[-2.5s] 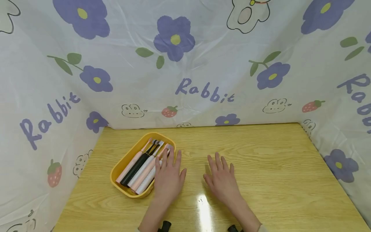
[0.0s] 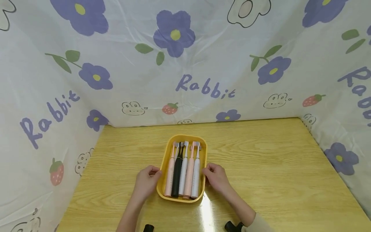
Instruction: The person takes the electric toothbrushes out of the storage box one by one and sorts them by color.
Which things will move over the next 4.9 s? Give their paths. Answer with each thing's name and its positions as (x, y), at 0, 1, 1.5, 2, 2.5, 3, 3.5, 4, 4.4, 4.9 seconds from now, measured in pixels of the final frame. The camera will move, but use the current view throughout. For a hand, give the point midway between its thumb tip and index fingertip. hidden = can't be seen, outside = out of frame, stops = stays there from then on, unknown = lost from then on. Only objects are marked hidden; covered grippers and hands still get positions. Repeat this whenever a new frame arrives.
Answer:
yellow storage box: (183, 169) (195, 170) stops
pink electric toothbrush: (190, 173) (190, 173) (199, 175) (199, 173) (198, 172) (202, 171) (213, 158) (232, 136) (231, 131) (231, 130)
left hand: (157, 170) (169, 168) stops
right hand: (199, 172) (202, 149) (192, 145) (192, 143) (188, 150) (195, 165) (206, 155) (224, 134) (223, 131) (223, 130)

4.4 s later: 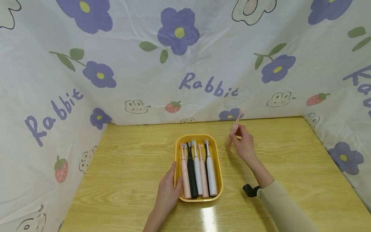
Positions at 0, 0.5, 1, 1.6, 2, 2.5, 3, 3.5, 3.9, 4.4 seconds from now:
right hand: (226, 130) (226, 129) (226, 130) (233, 132) (215, 137) (189, 147) (186, 145) (183, 147) (182, 148) (176, 166)

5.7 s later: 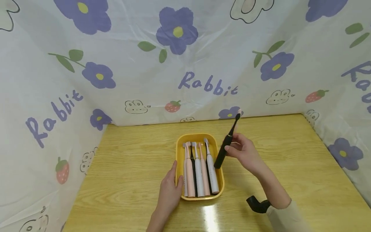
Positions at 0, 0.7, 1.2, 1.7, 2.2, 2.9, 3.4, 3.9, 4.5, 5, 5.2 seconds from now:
black electric toothbrush: (227, 142) (268, 133) (271, 131) stops
white electric toothbrush: (211, 168) (211, 168) (211, 168) (211, 168) (211, 168) (211, 168) (211, 168) (210, 169) (205, 168) stops
right hand: (219, 143) (261, 131) (265, 129) (264, 129) (264, 129) (266, 125) (208, 138) (199, 143) (194, 143) stops

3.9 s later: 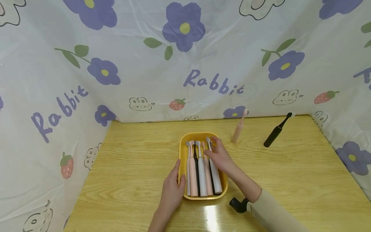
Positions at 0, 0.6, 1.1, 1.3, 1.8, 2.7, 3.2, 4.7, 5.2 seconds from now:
white electric toothbrush: (214, 169) (209, 168) (209, 169) (207, 168) (211, 167) (230, 152) (272, 144) (321, 157) (322, 156)
right hand: (203, 142) (197, 142) (197, 142) (196, 143) (198, 152) (221, 147) (263, 138) (312, 148) (311, 149)

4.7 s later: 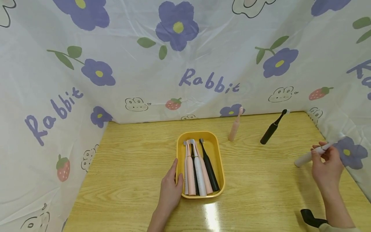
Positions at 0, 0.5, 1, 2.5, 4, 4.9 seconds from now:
right hand: (308, 144) (306, 146) (308, 146) (246, 138) (190, 145) (189, 160)

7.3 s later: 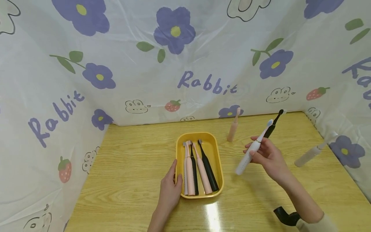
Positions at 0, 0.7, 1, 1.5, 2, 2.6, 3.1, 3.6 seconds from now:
white electric toothbrush: (253, 149) (281, 150) (291, 153) (304, 159) (316, 163) (326, 161) (324, 160) (322, 157)
right hand: (243, 145) (271, 145) (278, 148) (292, 154) (305, 158) (318, 156) (314, 155) (312, 153)

